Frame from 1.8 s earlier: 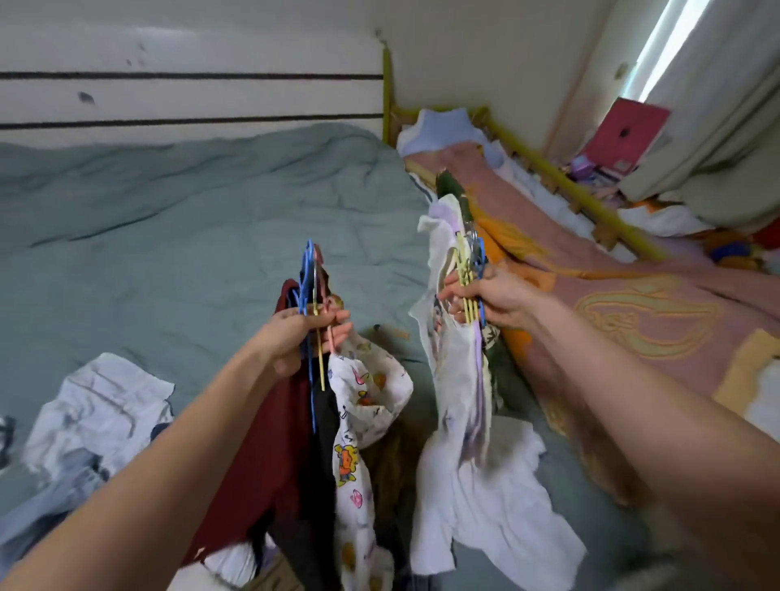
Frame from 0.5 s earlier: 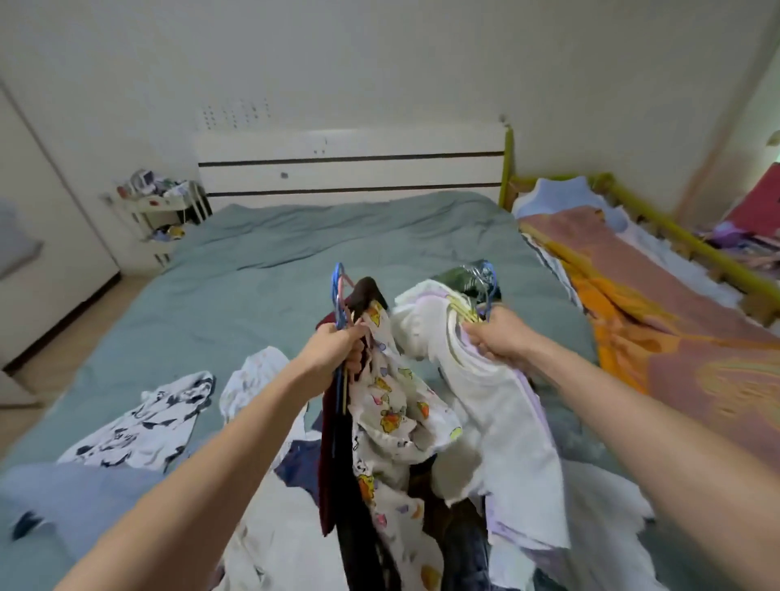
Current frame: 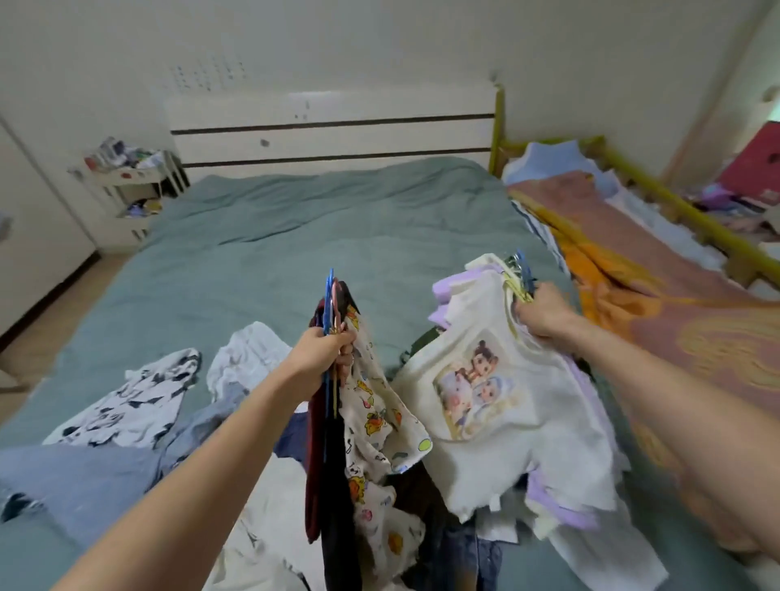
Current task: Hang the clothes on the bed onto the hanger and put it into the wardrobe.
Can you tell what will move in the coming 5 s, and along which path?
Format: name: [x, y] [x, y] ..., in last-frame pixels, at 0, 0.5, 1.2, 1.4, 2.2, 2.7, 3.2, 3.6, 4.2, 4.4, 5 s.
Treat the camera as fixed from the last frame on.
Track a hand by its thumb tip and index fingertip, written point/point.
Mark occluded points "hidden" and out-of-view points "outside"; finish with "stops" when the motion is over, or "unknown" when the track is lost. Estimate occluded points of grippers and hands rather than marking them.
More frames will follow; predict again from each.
bunch of maroon, black and cartoon-print clothes on hangers: [353, 439] [418, 450] [447, 433] [447, 432] [456, 406] [490, 421] [440, 352] [377, 393] [355, 434] [339, 453] [322, 469]
bunch of white and lilac shirts on hangers: [512, 402] [689, 518] [559, 506] [566, 513] [624, 487] [624, 457] [572, 365] [479, 384] [453, 421] [472, 427] [468, 458]
green floral outfit on a hanger: [424, 344] [723, 410] [621, 444] [625, 447] [682, 452] [684, 454] [618, 397] [515, 409] [468, 394] [455, 390] [421, 379]
white cherry-print T-shirt: [609, 551] [609, 551] [609, 551] [609, 551] [609, 551] [609, 551] [566, 313] [467, 407] [397, 504] [411, 512] [418, 550]
blue wire hanger: hidden [550, 418] [550, 418] [550, 418] [550, 418] [561, 389] [465, 286] [419, 320] [447, 386] [481, 394] [480, 441]
left hand: [353, 338]/[344, 343] [443, 359]/[440, 369] [461, 388]/[462, 389] [461, 386]/[462, 386] [555, 419]/[551, 414] [544, 370]/[549, 371] [436, 241]/[445, 242] [379, 255]/[389, 259] [366, 330]/[369, 327] [335, 366]/[334, 359] [391, 464]/[386, 452]
right hand: [516, 299]/[515, 311] [623, 383]/[625, 383] [524, 425]/[534, 419] [532, 428]/[540, 428] [597, 456]/[604, 450] [592, 416]/[600, 410] [552, 300]/[546, 300] [435, 324]/[437, 315] [430, 349]/[428, 354] [465, 357]/[464, 361] [483, 397]/[476, 412]

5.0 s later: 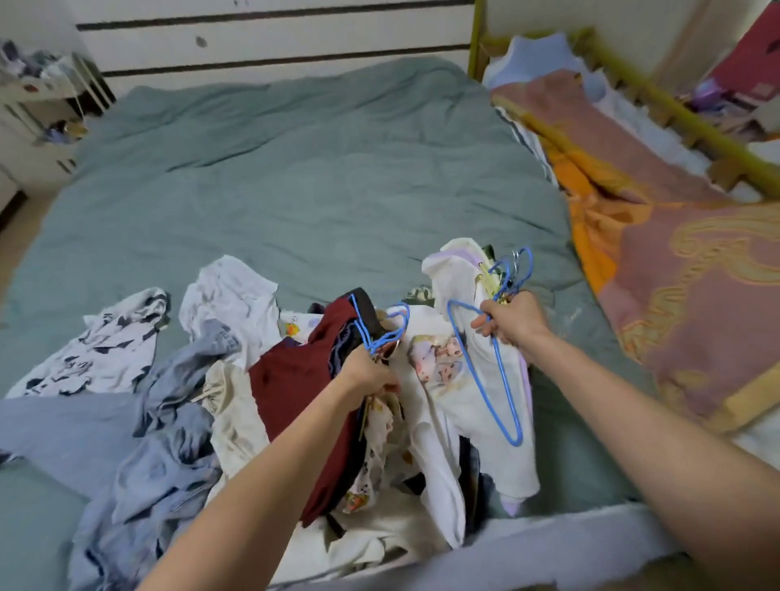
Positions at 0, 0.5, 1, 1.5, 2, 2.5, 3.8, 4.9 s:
bunch of maroon, black and cartoon-print clothes on hangers: [323, 396] [344, 404] [375, 392] [337, 383] [266, 460] outside outside outside
bunch of white and lilac shirts on hangers: [475, 372] [491, 387] [498, 307] [465, 226] [335, 330] outside outside outside
green floral outfit on a hanger: [420, 296] [435, 295] [463, 298] [515, 302] [398, 332] outside hidden hidden
white cherry-print T-shirt: [436, 463] [436, 481] [420, 364] [353, 289] [220, 331] hidden hidden hidden
blue wire hanger: [490, 353] [514, 383] [498, 255] [445, 126] [255, 286] outside hidden outside
left hand: [395, 385]/[390, 373] [431, 410]/[428, 411] [393, 261]/[376, 263] [292, 186]/[265, 206] [111, 280]/[67, 309] outside unknown
right hand: [489, 310]/[483, 325] [509, 337]/[508, 348] [507, 215]/[500, 225] [461, 89]/[446, 86] [222, 242]/[223, 251] outside outside outside

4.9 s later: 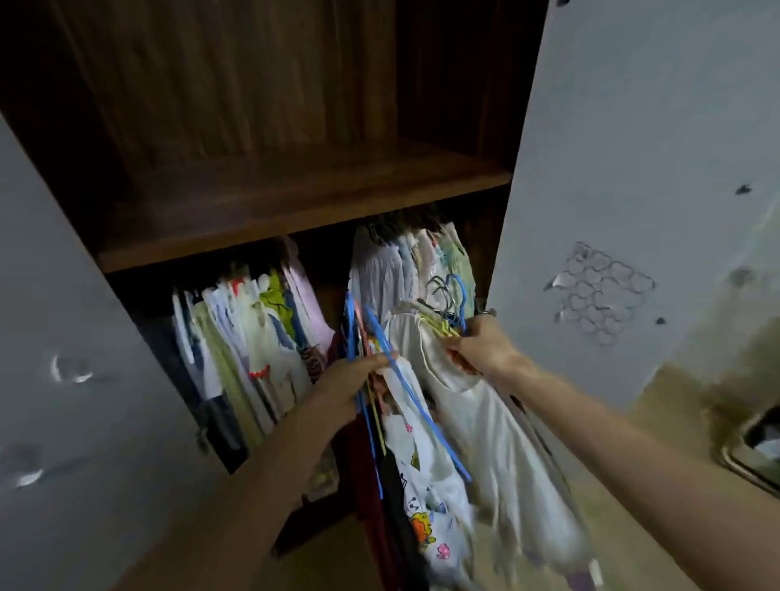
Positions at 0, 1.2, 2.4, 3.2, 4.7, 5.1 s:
bunch of maroon, black and cartoon-print clothes on hangers: [400, 494] [349, 332] [375, 347] [360, 343] [349, 339] [367, 338]
bunch of white and lilac shirts on hangers: [500, 451] [383, 317] [415, 342] [389, 309] [382, 296] [401, 296]
white cherry-print T-shirt: hidden [373, 333] hidden [386, 349] [371, 341] [390, 340]
blue wire hanger: [414, 396] [363, 302] [373, 303] [358, 300] [354, 301] [374, 303]
left hand: [397, 358]/[400, 366] [351, 276]/[353, 278] [358, 290]/[359, 293] [344, 287]/[343, 292] [337, 285]/[341, 292] [358, 285]/[356, 290]
right hand: [448, 344]/[452, 353] [359, 267]/[357, 270] [383, 303]/[391, 308] [379, 265]/[379, 263] [392, 256]/[383, 244] [409, 248]/[404, 239]

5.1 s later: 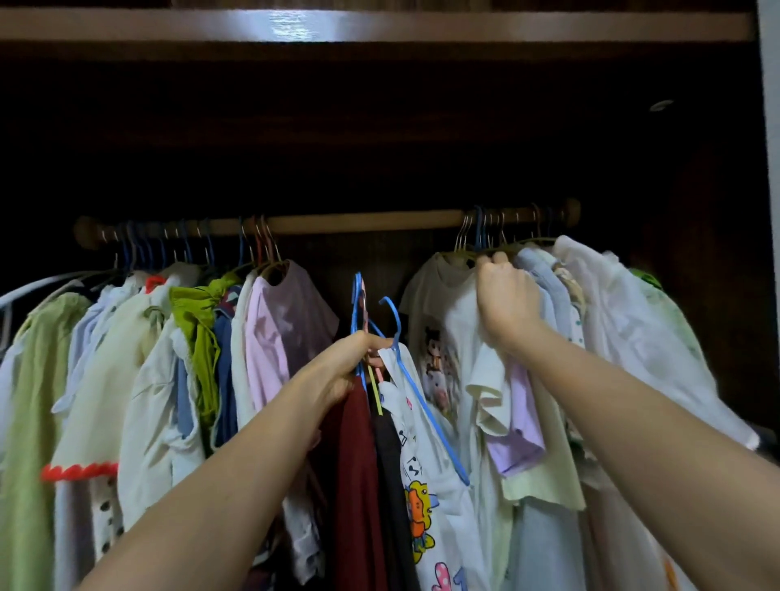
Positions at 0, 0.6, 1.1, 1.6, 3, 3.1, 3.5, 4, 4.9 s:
bunch of maroon, black and cartoon-print clothes on hangers: [390, 487] [365, 520] [377, 498] [394, 470] [394, 380] [395, 384] [403, 392] outside outside
bunch of white and lilac shirts on hangers: [487, 390] [491, 321] stops
white cherry-print T-shirt: [453, 512] [425, 553] [447, 411] [528, 541] [459, 423] [460, 422] [480, 432] [515, 574] outside
blue wire hanger: [420, 396] [378, 385] [470, 310] [432, 309] [410, 247] [415, 250] [447, 251] [470, 371] outside
left hand: [391, 352]/[378, 350] [359, 344]/[348, 349] [351, 331]/[365, 327] [393, 301]/[406, 297] [378, 273]/[390, 283] [381, 266]/[398, 286] [415, 296]/[402, 282] [387, 401]/[380, 388] outside
right hand: [503, 281]/[492, 268] [365, 410]/[375, 406] [468, 343]/[454, 327] [397, 381]/[432, 382] [382, 283]/[410, 282] [384, 267]/[402, 283] [425, 287]/[421, 295] [467, 392]/[460, 435] outside

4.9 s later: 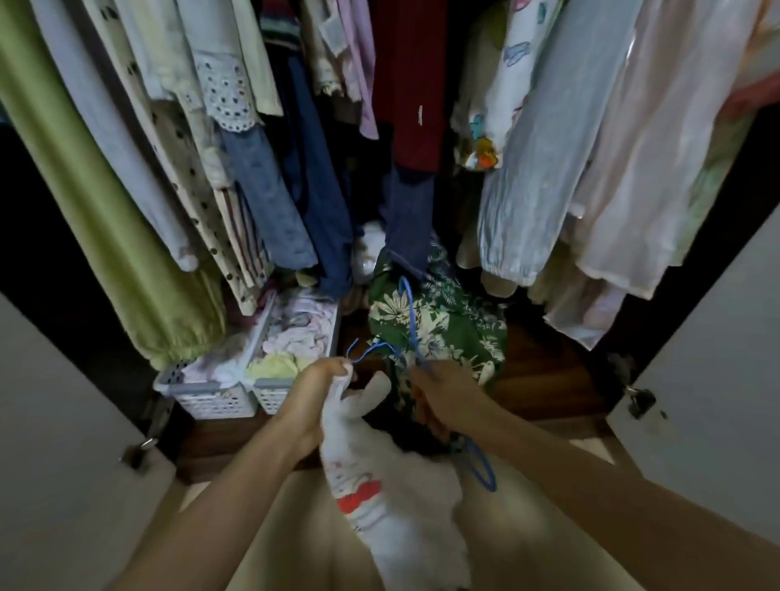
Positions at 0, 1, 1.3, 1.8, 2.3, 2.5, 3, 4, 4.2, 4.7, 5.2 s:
green floral outfit on a hanger: [439, 323] [440, 332] [441, 343] [449, 373] [457, 369] [461, 371] [488, 358] [541, 215] [511, 97] outside outside
white cherry-print T-shirt: [390, 494] [342, 484] [345, 497] [348, 510] [336, 521] [338, 516] [357, 429] [342, 230] [255, 150] outside outside
blue wire hanger: [433, 384] [352, 417] [353, 427] [342, 443] [331, 462] [329, 460] [397, 337] [399, 47] [338, 3] outside outside
left hand: [357, 366]/[357, 370] [339, 377]/[349, 372] [341, 377]/[348, 377] [337, 396]/[345, 405] [322, 408]/[330, 417] [322, 406]/[329, 420] [389, 261]/[398, 269] outside outside outside outside
right hand: [413, 365]/[419, 395] [401, 378]/[433, 348] [426, 386]/[429, 377] [426, 398]/[426, 396] [417, 396]/[411, 378] [415, 385]/[418, 377] [470, 253]/[460, 262] outside outside outside outside

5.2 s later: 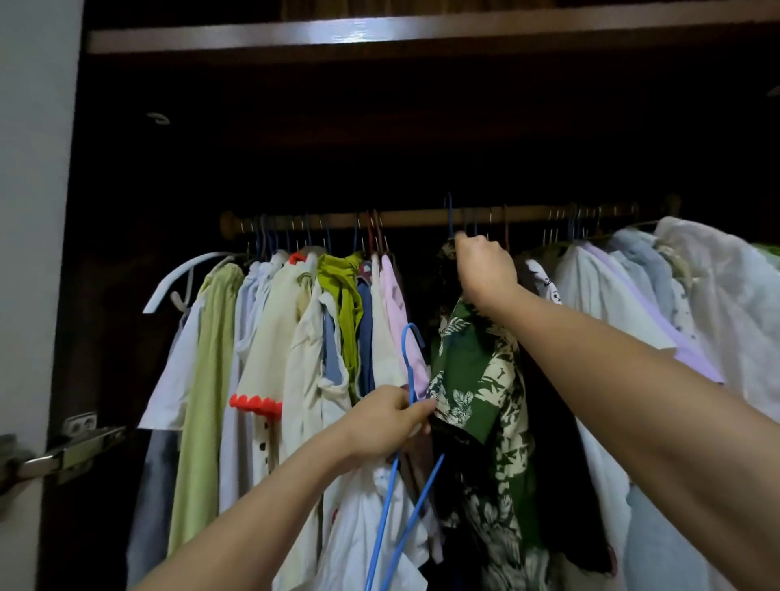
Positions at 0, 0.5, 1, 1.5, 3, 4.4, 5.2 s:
green floral outfit on a hanger: [481, 396] [473, 414] stops
white cherry-print T-shirt: [372, 530] outside outside outside outside outside outside
blue wire hanger: [402, 487] outside outside outside outside outside outside
left hand: [436, 393]/[405, 423] [452, 568]/outside outside outside outside outside outside
right hand: [478, 263]/[466, 242] [457, 496]/[449, 497] outside outside outside outside outside

